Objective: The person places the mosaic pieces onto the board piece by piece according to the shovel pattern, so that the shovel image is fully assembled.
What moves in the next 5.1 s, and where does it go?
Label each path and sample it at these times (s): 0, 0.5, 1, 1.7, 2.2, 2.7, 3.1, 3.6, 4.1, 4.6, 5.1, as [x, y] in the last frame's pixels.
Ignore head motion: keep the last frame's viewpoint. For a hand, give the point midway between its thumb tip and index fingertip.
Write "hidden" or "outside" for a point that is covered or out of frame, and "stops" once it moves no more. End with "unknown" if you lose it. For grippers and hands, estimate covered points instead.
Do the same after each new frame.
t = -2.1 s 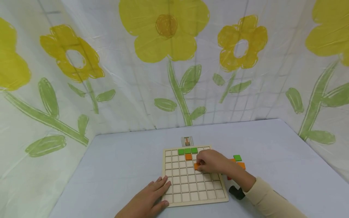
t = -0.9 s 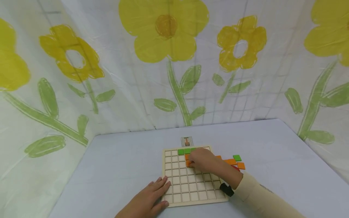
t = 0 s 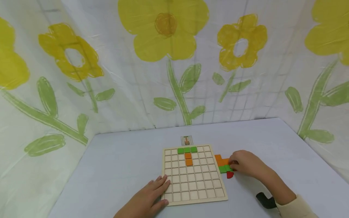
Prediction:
orange square tile: [231, 160] [231, 160] [231, 159] [232, 160] [231, 159] [227, 163] [218, 169] [216, 170] [213, 170] [208, 171] [205, 172]
right hand: [227, 168] [231, 163] [232, 161] [232, 162] [230, 162] [221, 168] [217, 172] [215, 172] [211, 171] [207, 173] [204, 174]

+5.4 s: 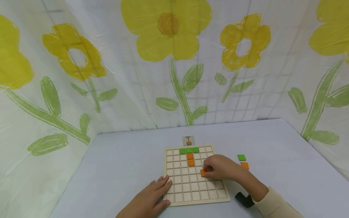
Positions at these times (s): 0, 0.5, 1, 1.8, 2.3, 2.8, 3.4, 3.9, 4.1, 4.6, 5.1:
orange square tile: [203, 173] [198, 173] [192, 170] stops
right hand: [203, 175] [198, 175] [194, 172] [201, 172] [217, 159] [193, 171] [201, 170] [220, 158] stops

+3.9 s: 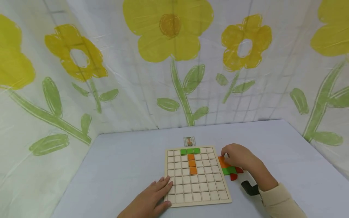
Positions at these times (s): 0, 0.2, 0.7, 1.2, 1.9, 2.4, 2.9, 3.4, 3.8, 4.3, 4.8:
orange square tile: [221, 159] [221, 159] [222, 157] [222, 156] [216, 162] [207, 170] [200, 177] [196, 178] stops
right hand: [221, 159] [222, 159] [221, 161] [222, 160] [216, 164] [208, 172] [201, 179] [199, 180] [196, 181] [210, 169] [222, 169]

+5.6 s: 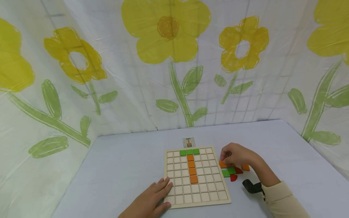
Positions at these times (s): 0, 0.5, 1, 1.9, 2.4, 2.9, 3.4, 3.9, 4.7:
orange square tile: [223, 164] [222, 163] [218, 168] [197, 175] [191, 178] [186, 179] stops
right hand: [221, 163] [220, 162] [215, 167] [196, 174] [190, 176] [186, 177] [184, 177] [185, 186] [228, 164]

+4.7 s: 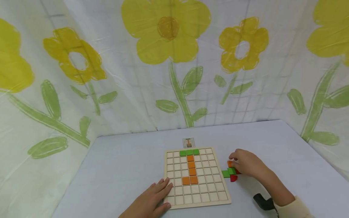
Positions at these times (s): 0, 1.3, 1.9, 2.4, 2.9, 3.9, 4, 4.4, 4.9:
orange square tile: [230, 163] [223, 165] [217, 172] [211, 175] [204, 177] stops
right hand: [228, 164] [222, 165] [214, 170] [209, 174] [202, 175] [202, 177] [204, 176] [221, 170] [240, 167]

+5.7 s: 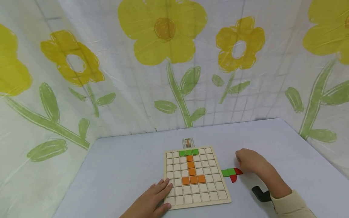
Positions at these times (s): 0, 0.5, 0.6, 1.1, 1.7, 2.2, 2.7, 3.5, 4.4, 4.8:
orange square tile: hidden [232, 163] [229, 164] [215, 171] [201, 181] [196, 187] stops
right hand: [239, 166] [229, 166] [226, 167] [210, 174] [197, 184] [194, 192] [193, 194] [206, 207] [230, 177] [229, 175]

